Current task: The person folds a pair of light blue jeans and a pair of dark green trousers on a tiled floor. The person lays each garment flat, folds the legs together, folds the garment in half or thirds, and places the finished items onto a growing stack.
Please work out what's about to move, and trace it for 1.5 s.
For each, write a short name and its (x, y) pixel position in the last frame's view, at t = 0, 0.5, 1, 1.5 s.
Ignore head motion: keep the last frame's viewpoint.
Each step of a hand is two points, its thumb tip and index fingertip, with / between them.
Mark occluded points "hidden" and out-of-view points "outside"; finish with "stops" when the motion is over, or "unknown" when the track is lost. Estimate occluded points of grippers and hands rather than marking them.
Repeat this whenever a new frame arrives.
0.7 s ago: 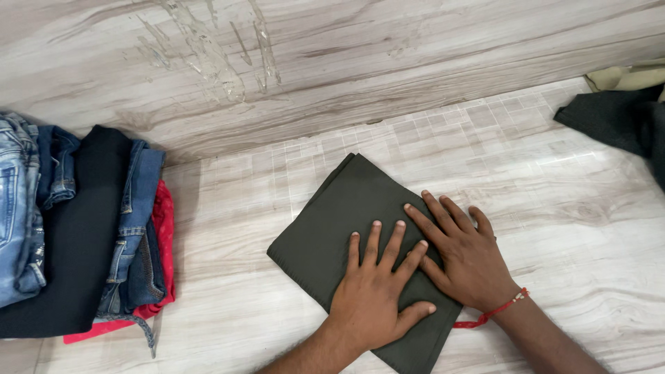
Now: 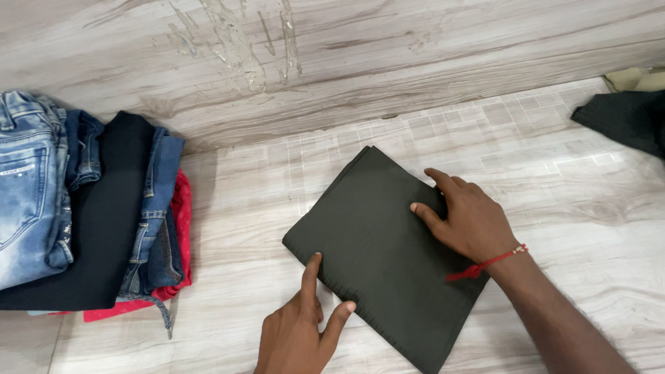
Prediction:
folded dark green trousers: (387, 255) (386, 260) (384, 264) (297, 259)
left hand: (349, 301)/(310, 256) (331, 272)/(286, 234) (333, 277)/(304, 246) (235, 262)/(211, 218)
right hand: (414, 209)/(431, 174) (412, 214)/(434, 208) (398, 213)/(415, 201) (334, 217)/(339, 202)

